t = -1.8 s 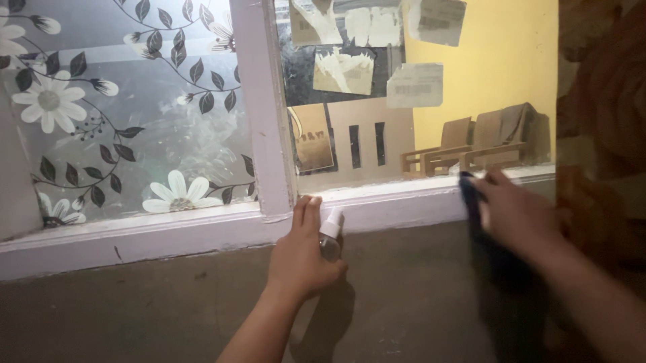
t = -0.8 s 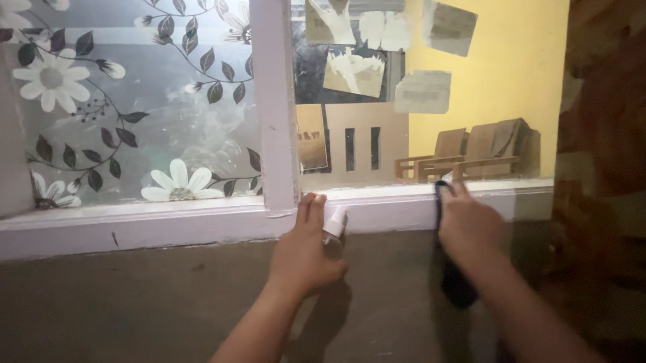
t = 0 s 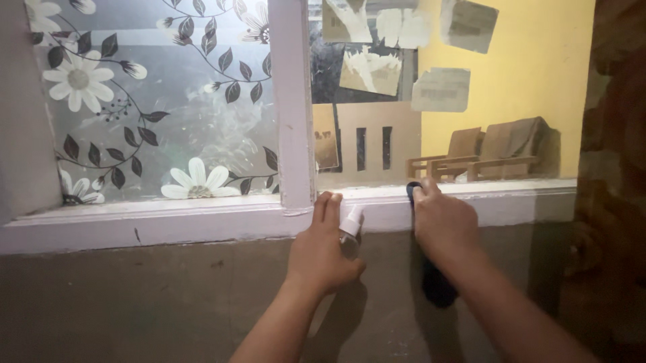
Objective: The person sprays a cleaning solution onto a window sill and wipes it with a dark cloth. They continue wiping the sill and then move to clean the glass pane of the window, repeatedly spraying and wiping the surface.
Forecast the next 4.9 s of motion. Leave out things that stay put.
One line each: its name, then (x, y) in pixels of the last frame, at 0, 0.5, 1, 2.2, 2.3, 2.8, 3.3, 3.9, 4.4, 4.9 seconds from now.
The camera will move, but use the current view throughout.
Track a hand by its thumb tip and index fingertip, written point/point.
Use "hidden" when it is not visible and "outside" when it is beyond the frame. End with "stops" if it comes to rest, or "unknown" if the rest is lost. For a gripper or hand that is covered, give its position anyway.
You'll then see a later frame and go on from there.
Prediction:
small clear spray bottle: (348, 238) (348, 236) (349, 236) (347, 240) (347, 240) (349, 239) (349, 238) (350, 239) (384, 233) (455, 237)
dark navy cloth: (432, 270) (476, 254) (452, 213) (473, 248) (462, 243) (461, 241) (438, 269) (451, 261) (512, 248) (510, 245)
left hand: (359, 264)/(334, 196) (360, 265)/(335, 195) (361, 266)/(334, 194) (359, 266)/(332, 196) (359, 266)/(333, 196) (363, 263)/(334, 195) (362, 264)/(336, 194) (362, 263)/(337, 195) (392, 254)/(394, 188) (466, 262)/(474, 198)
right hand: (424, 203)/(422, 196) (463, 191)/(473, 205) (461, 202)/(458, 191) (470, 213)/(468, 194) (460, 205)/(463, 196) (461, 200)/(463, 191) (430, 207)/(428, 190) (447, 209)/(440, 189) (520, 213)/(520, 200) (515, 215)/(516, 195)

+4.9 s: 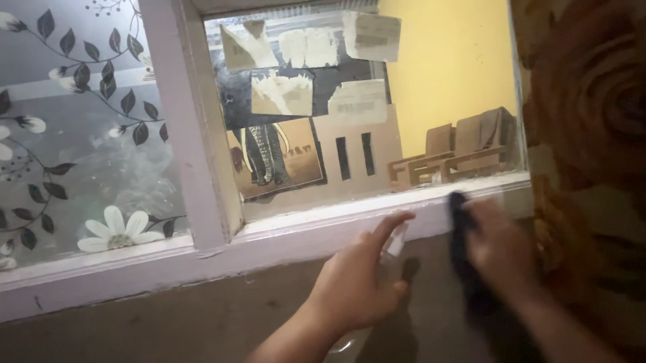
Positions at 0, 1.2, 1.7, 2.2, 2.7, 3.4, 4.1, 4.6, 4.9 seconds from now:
small clear spray bottle: (389, 262) (380, 255) (314, 184) (270, 100) (266, 111) (279, 77) (254, 84) (250, 78) (246, 83)
dark navy cloth: (466, 257) (490, 261) (410, 211) (352, 118) (340, 92) (322, 53) (322, 52) (342, 42) (289, 123)
left hand: (401, 289)/(406, 218) (387, 275)/(386, 213) (335, 200)/(319, 138) (281, 110)/(274, 61) (283, 102)/(283, 64) (279, 91)/(285, 57) (268, 94)/(267, 30) (263, 89)/(254, 34) (253, 93)/(258, 45)
right hand: (468, 225)/(466, 203) (494, 235)/(491, 210) (405, 171)/(401, 143) (316, 149)/(300, 128) (310, 89)/(310, 68) (283, 72)/(284, 53) (316, 72)/(316, 60) (334, 69)/(332, 53) (283, 153)/(275, 137)

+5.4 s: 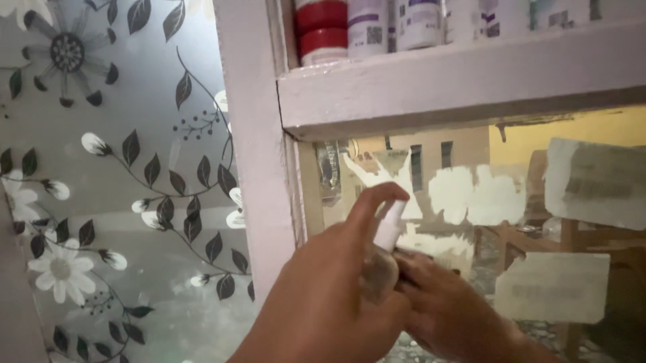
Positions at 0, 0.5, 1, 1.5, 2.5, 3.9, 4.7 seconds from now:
small clear spray bottle: (380, 265) (386, 268) (438, 269) (461, 266) (517, 217) (517, 215) (482, 277)
dark navy cloth: (404, 259) (430, 232) (360, 273) (383, 244) (410, 246) (402, 254) (371, 246)
left hand: (391, 297)/(402, 198) (400, 300)/(385, 193) (452, 264)/(425, 196) (444, 272)/(425, 190) (413, 271)/(417, 221) (420, 278)/(433, 230) (462, 304)/(433, 225)
right hand: (381, 312)/(373, 292) (419, 286)/(414, 260) (448, 255)/(441, 227) (463, 290)/(475, 236) (485, 238)/(452, 174) (493, 234)/(449, 183) (441, 265)/(441, 185)

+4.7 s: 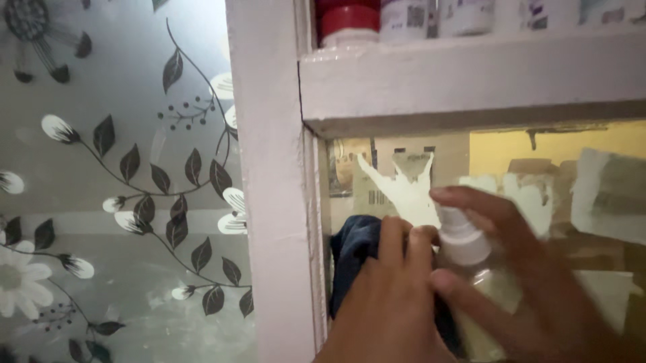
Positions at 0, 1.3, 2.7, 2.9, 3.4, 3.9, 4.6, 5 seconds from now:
small clear spray bottle: (482, 292) (406, 274) (418, 308) (433, 305) (422, 309) (409, 289) (395, 302) (400, 292)
dark navy cloth: (363, 257) (579, 220) (476, 276) (504, 252) (490, 202) (469, 183) (478, 184) (484, 174)
left hand: (459, 318)/(427, 236) (460, 294)/(385, 207) (466, 325)/(396, 182) (476, 325)/(421, 192) (468, 346)/(467, 244) (420, 308)/(429, 249) (433, 293)/(423, 246) (444, 317)/(434, 224)
right hand: (439, 278)/(441, 197) (573, 200)/(613, 181) (431, 245)/(442, 226) (480, 252)/(490, 236) (476, 217)/(474, 197) (430, 194)/(437, 173) (444, 194)/(460, 159) (450, 182)/(456, 149)

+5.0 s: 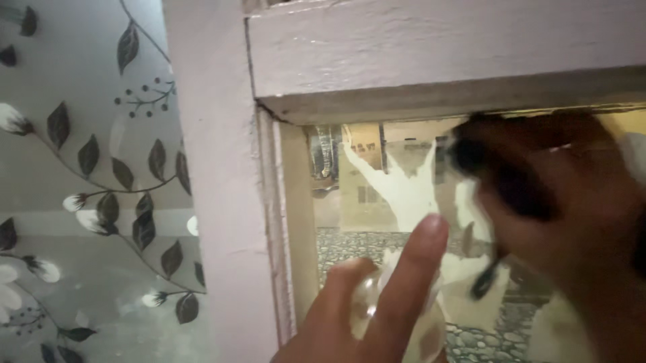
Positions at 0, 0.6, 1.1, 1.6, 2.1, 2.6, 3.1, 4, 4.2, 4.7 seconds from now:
small clear spray bottle: (399, 313) (402, 292) (416, 316) (376, 289) (361, 360) (359, 336) (362, 338) (357, 350) (371, 346) (372, 359)
dark navy cloth: (510, 171) (507, 162) (485, 162) (521, 175) (554, 190) (504, 218) (494, 214) (505, 323) (565, 210) (549, 234)
left hand: (452, 345)/(443, 233) (425, 305)/(403, 177) (444, 337)/(413, 204) (409, 325)/(347, 223) outside/(343, 211) outside/(375, 191) outside/(376, 212) outside/(376, 206) outside/(379, 215) outside/(382, 226)
right hand: (466, 180)/(474, 140) (471, 168)/(472, 141) (458, 166)/(470, 115) (458, 170)/(474, 135) (522, 196)/(528, 160) (451, 228)/(448, 185) (450, 227)/(444, 187) (415, 304)/(414, 282) (537, 211)/(551, 192) (517, 237)/(524, 202)

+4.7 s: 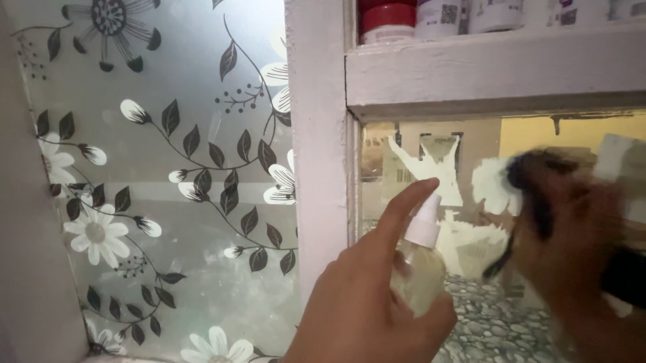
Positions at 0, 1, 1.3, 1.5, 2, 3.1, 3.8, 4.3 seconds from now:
small clear spray bottle: (418, 272) (416, 280) (420, 281) (424, 286) (424, 287) (426, 296) (433, 291) (430, 299)
dark navy cloth: (550, 202) (532, 234) (505, 250) (557, 254) (522, 275) (557, 268) (561, 194) (562, 256)
left hand: (442, 305)/(424, 186) (443, 309)/(424, 192) (449, 302)/(431, 184) (458, 310)/(428, 197) (459, 299)/(427, 193) (454, 317)/(439, 202) (471, 306)/(436, 201) (464, 313)/(433, 209)
right hand: (524, 205)/(532, 176) (460, 226)/(465, 211) (418, 235)/(423, 226) (469, 238)/(456, 217) (458, 290)/(450, 276) (496, 275)/(485, 244) (523, 190)/(532, 153) (501, 250)/(499, 209)

